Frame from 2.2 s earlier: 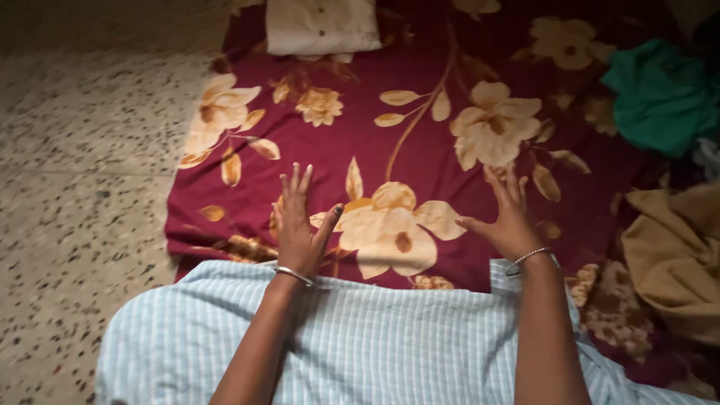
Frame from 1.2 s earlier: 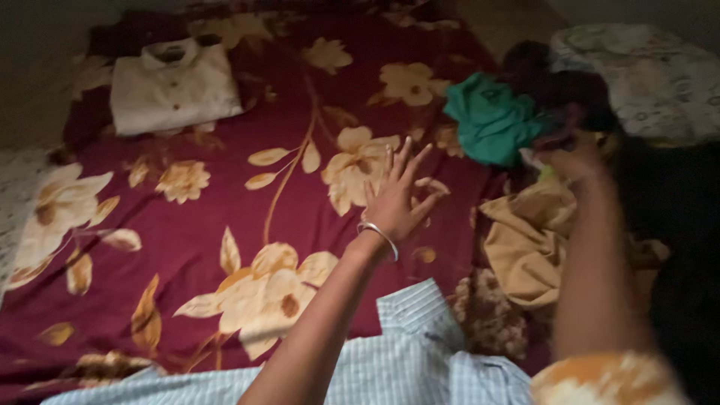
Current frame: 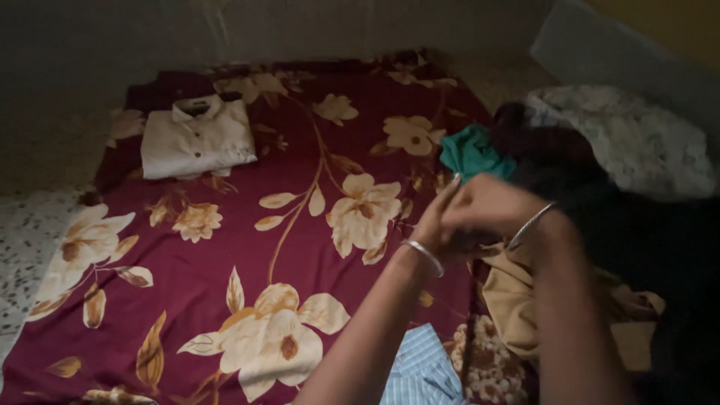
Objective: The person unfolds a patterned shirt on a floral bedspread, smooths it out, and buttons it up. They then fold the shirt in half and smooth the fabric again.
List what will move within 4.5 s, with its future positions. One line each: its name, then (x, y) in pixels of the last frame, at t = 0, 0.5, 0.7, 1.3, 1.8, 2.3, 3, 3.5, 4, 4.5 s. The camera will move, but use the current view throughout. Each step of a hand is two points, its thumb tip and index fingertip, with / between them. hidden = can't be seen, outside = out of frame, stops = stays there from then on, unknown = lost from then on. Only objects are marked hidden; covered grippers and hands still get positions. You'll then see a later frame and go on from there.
white patterned shirt: (630, 135) (630, 135) (637, 134) (512, 187) (290, 291) (196, 340) (181, 296) (157, 287) (196, 303) (162, 304)
dark navy garment: (562, 200) (533, 203) (511, 267) stops
left hand: (454, 192)/(482, 208) (437, 210)/(444, 192) (435, 179)/(438, 158) (422, 202)/(443, 197) (274, 272)/(305, 252) (202, 323)/(206, 295) (154, 266)/(163, 253) (176, 283)/(187, 259) (163, 276)/(171, 266) (125, 300)/(126, 257)
right hand: (450, 229)/(450, 238) (586, 159)/(595, 152) (617, 193)/(635, 180) (405, 244)/(392, 244) (371, 237)/(364, 207) (251, 286)/(236, 231) (333, 234)/(336, 223) (252, 268)/(270, 222) (341, 239)/(335, 240) (299, 267)/(305, 244)

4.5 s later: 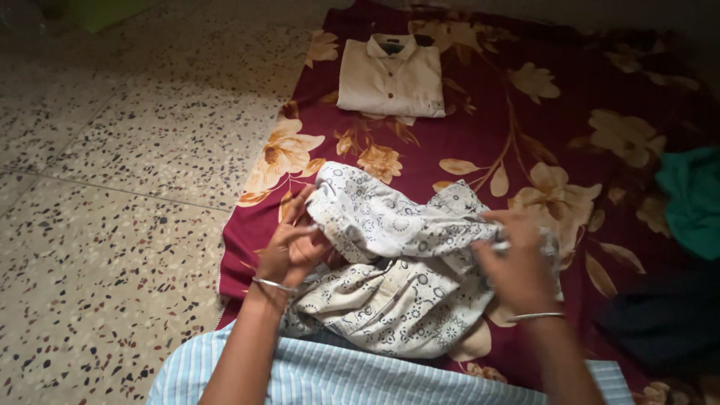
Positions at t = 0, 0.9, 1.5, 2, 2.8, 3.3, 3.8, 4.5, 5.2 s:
white patterned shirt: (394, 264) (529, 263) outside outside (545, 381) (420, 274) (387, 235) (399, 235) (398, 241)
left hand: (312, 231)/(313, 187) (379, 141)/outside unknown
right hand: (477, 251)/(485, 226) outside unknown

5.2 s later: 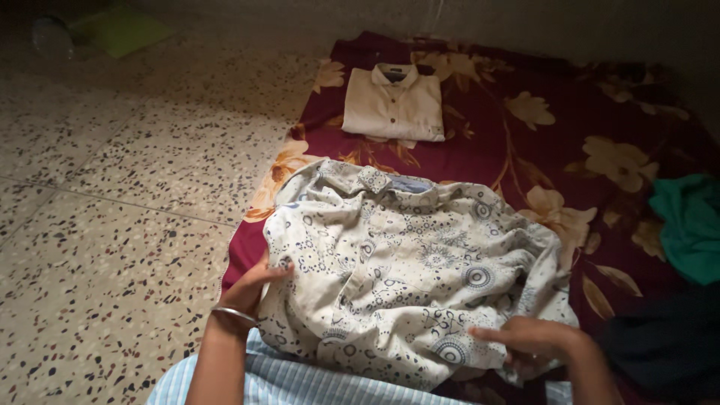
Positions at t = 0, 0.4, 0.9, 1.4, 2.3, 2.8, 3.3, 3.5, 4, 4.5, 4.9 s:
white patterned shirt: (411, 270) (407, 262) (420, 257) (421, 274) (417, 297) (418, 283) (417, 286) (416, 285) (414, 283) (414, 289) (415, 290)
left hand: (285, 268)/(298, 239) (298, 267)/(308, 237) (352, 294)/(352, 292) (317, 268)/(335, 258) (326, 257)/(295, 228) (292, 238)/(298, 232) (315, 252)/(308, 233) (314, 254)/(309, 238) (256, 221)/(247, 215) (279, 262)/(239, 240) (250, 268)/(243, 256)
right hand: (476, 331)/(509, 362) (555, 251)/(535, 239) (464, 306)/(460, 299) (541, 288)/(538, 279) (496, 342)/(499, 330) (464, 329)/(477, 304) (464, 327)/(475, 311) (467, 307)/(475, 309) (467, 300)/(473, 300) stops

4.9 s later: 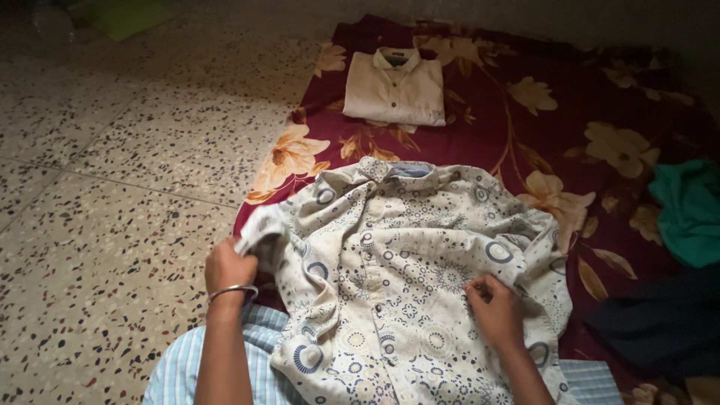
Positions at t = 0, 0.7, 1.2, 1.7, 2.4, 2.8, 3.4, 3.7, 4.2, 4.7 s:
white patterned shirt: (411, 279) (412, 281) (409, 278) (407, 276) (408, 288) (410, 291) (399, 257) (393, 242) (389, 236) (395, 219)
left hand: (247, 256)/(240, 244) (226, 220)/(215, 216) (305, 258)/(287, 254) (248, 239)/(250, 234) (325, 291)/(334, 284) (321, 309)/(323, 304) (302, 193)/(299, 180) (312, 200)/(307, 189) (310, 180)/(317, 163) (309, 195)/(282, 178)
right hand: (468, 289)/(471, 290) (468, 291)/(471, 291) (479, 279)/(479, 283) (490, 292)/(521, 269) (491, 296)/(492, 301) (516, 362)/(535, 380) (468, 216)/(470, 222) (426, 160)/(432, 154) (414, 158)/(419, 156) (407, 139)/(414, 108)

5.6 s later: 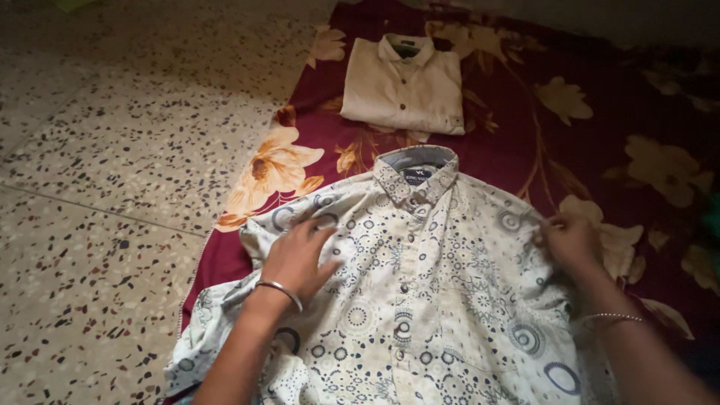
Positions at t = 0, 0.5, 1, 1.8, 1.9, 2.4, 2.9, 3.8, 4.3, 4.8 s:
left hand: (334, 260)/(327, 225) (269, 231)/(241, 211) (236, 209)/(235, 201) (282, 224)/(276, 217) (297, 237)/(294, 225) (259, 225)/(268, 220) (279, 226)/(273, 224) (322, 261)/(277, 209) (211, 237)/(202, 210) (318, 244)/(315, 209)
right hand: (544, 225)/(544, 227) (497, 282)/(517, 253) (493, 283)/(513, 257) stops

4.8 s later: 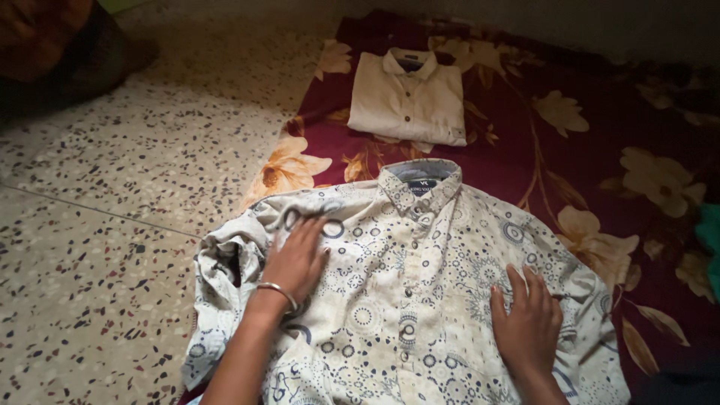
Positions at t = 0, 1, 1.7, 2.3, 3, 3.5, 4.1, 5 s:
white patterned shirt: (411, 290) (410, 295) (416, 349) (422, 366) (424, 347) (419, 340) (421, 311) (417, 323)
left hand: (323, 251)/(320, 217) (335, 262)/(317, 225) outside/(335, 351) outside/(332, 399) outside/(403, 371) (397, 380)/(386, 342) (378, 352)/(362, 269) (375, 353)/(360, 258)
right hand: (494, 291)/(513, 268) (495, 291)/(514, 269) (545, 318)/(572, 290) (531, 385)/(554, 345) (455, 404)/(473, 356) (462, 387)/(489, 351) (439, 337)/(458, 296) (462, 280)/(479, 256)

